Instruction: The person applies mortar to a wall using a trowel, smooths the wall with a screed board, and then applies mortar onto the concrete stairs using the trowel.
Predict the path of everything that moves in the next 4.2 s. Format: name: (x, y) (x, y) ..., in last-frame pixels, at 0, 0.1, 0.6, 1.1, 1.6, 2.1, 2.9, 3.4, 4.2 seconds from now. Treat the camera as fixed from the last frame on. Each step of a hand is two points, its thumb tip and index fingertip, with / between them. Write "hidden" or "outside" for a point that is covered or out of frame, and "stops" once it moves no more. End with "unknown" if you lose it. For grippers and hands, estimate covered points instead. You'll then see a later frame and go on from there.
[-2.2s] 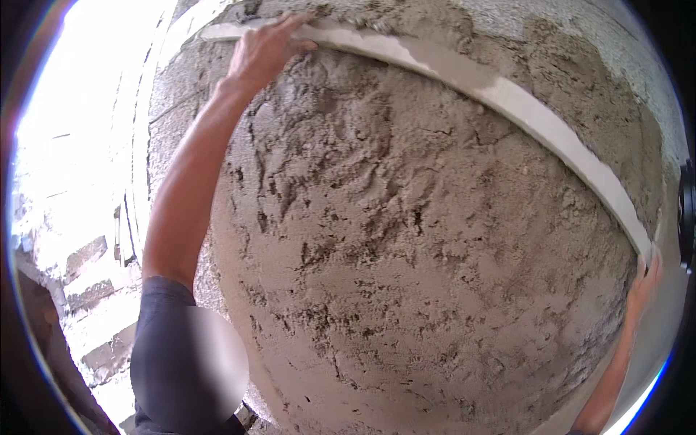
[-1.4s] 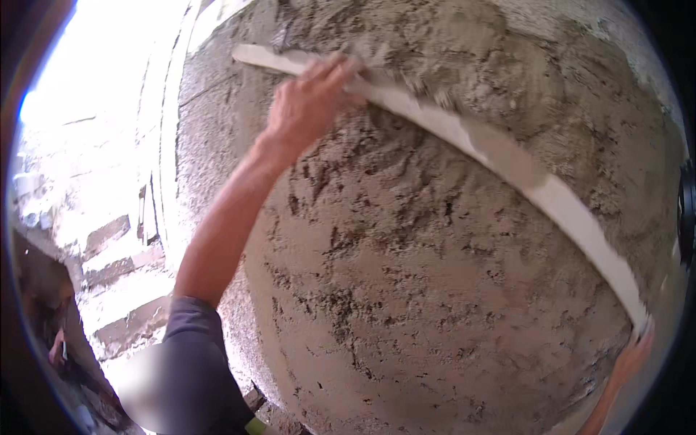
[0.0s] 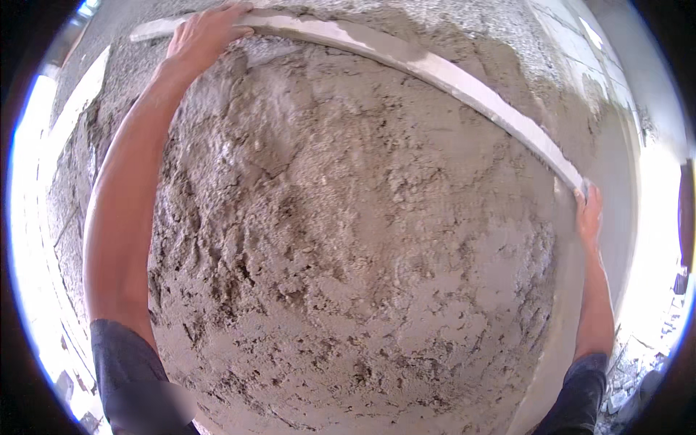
long screed board: (408, 59) (413, 59) (468, 79) (379, 114) (340, 354) (321, 217) (334, 409) (337, 430) outside
left hand: (243, 31)/(243, 6) (259, 26)/(260, 1) (376, 18)/(374, 5) (227, 96)/(234, 60) (216, 352)/(196, 332) (167, 298)/(148, 272) (243, 412)/(191, 387) (174, 399)/(172, 398) unknown
right hand: (583, 184)/(590, 173) (583, 199)/(590, 189) (585, 260)/(594, 255) (579, 236)/(586, 224) (568, 291)/(577, 271) (569, 247)/(574, 227) (546, 343)/(554, 322) (543, 371)/(542, 356) unknown

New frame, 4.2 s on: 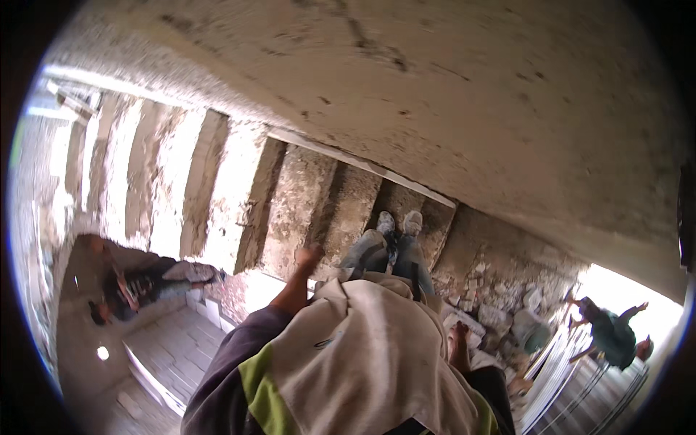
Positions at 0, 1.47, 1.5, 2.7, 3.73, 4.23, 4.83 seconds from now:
long screed board: (364, 165) (368, 175) (372, 177) (580, 298) (547, 260) stops
left hand: (317, 243)/(319, 250) (337, 167)/(347, 157) (336, 166)/(345, 154) (565, 286)/(574, 260) (553, 242)/(548, 230) (467, 214)/(459, 200) (402, 255)/(387, 245)
right hand: (457, 319)/(455, 322) (476, 267)/(476, 267) (477, 266)/(476, 267) (477, 280)/(476, 280) (528, 254)/(526, 255) (520, 230)/(518, 229) (494, 214)/(491, 215)

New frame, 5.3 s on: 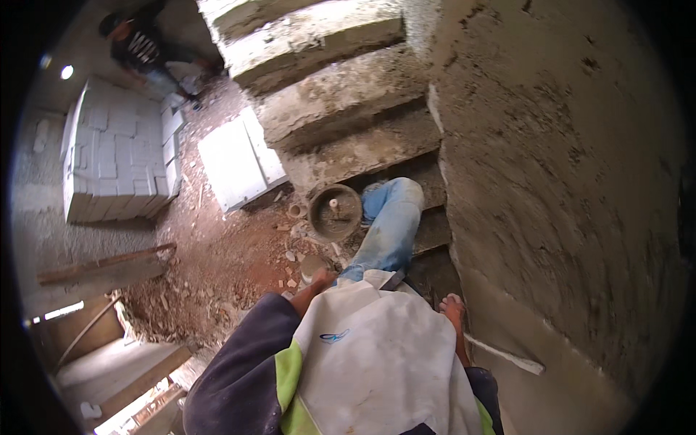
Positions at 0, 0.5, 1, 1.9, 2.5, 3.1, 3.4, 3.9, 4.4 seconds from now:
long screed board: (502, 355) (502, 355) (502, 355) (502, 355) (471, 395) (449, 381) stops
left hand: (337, 271)/(330, 272) (377, 213)/(374, 214) (380, 227)/(378, 203) (370, 181)/(366, 171) (334, 312)/(330, 310) (379, 302)/(376, 296) (384, 341)/(379, 337) (378, 319)/(374, 314) (302, 221)/(304, 218)
right hand: (446, 295)/(444, 295) (416, 302)/(414, 298) (413, 317)/(414, 316) (485, 356)/(485, 362) (484, 411)/(485, 411) (490, 395)/(489, 399) (469, 359)/(470, 360) (450, 369)/(452, 369) (426, 366)/(426, 364)

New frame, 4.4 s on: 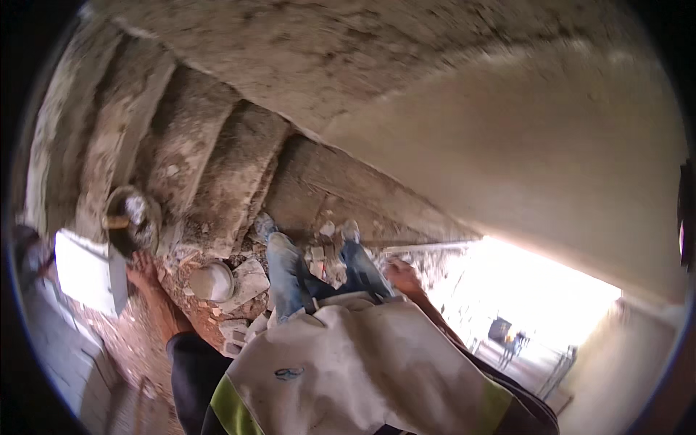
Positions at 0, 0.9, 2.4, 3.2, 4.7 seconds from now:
mortar bucket: (133, 222) (242, 217) (215, 207) stops
wooden-handled trowel: (124, 221) (124, 221) (203, 235) (189, 246) (201, 220)
left hand: (126, 264)/(130, 258) (203, 219)/(210, 234) (320, 288)/(302, 298) (310, 289)/(295, 297) (330, 292)/(313, 299)
right hand: (389, 269)/(388, 266) (385, 263)/(384, 262) (235, 203)/(239, 195) (228, 216)/(236, 219) (255, 207)/(253, 196)

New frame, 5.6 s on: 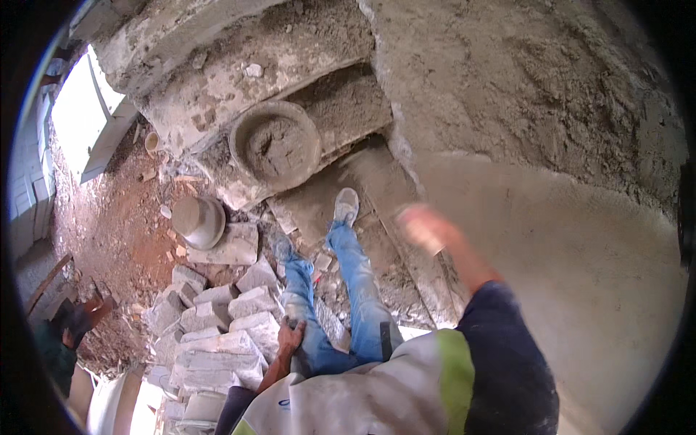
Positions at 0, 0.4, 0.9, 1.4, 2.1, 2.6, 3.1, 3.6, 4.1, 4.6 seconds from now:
mortar bucket: (275, 145) (275, 145) (275, 145) (275, 145) (275, 145) (275, 145) (275, 145) (275, 145) (269, 149) (301, 213)
wooden-handled trowel: (381, 187) (388, 152) (287, 158) (254, 210) (423, 153) (280, 152) (268, 171) (487, 167) (419, 266) (330, 214)
left hand: (303, 322)/(285, 317) (318, 314)/(294, 310) (315, 311)/(298, 313) (308, 304)/(292, 303) (307, 305)/(292, 310) (310, 315)/(295, 316) (306, 309)/(292, 310) (292, 294)/(279, 295) (240, 167)/(244, 163) (284, 240)/(272, 220)
right hand: (403, 215)/(402, 223) (427, 192)/(433, 186) (305, 171)/(309, 165) (299, 230)/(307, 225) (451, 200)/(455, 193) (297, 167)/(303, 162) (297, 190)/(302, 186) (492, 165)/(488, 171) (427, 297)/(430, 295) (357, 230)/(360, 233)

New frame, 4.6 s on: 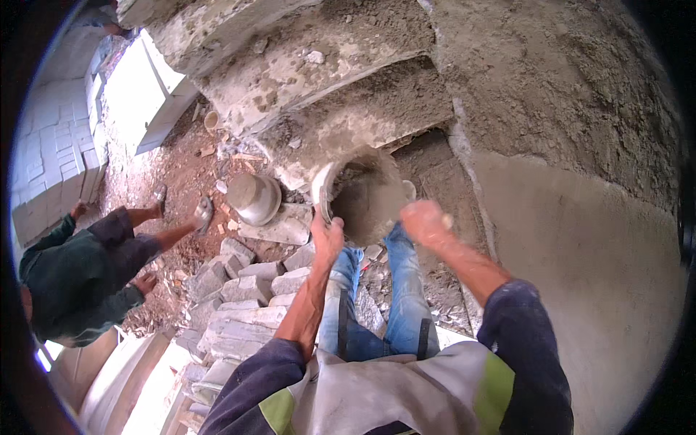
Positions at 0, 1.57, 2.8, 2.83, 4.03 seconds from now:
mortar bucket: (357, 197) (359, 263) (313, 276) (313, 276) (337, 267)
wooden-handled trowel: (386, 202) (420, 254) (299, 296) (283, 304) (409, 222)
left hand: (337, 222)/(328, 202) (334, 282)/(324, 259) (294, 302)/(281, 280) (289, 301)/(281, 282) (321, 284)/(305, 260)
right hand: (410, 220)/(413, 224) (451, 283)/(456, 271) (350, 318)/(360, 309) (346, 328)/(355, 319) (444, 257)/(447, 250)

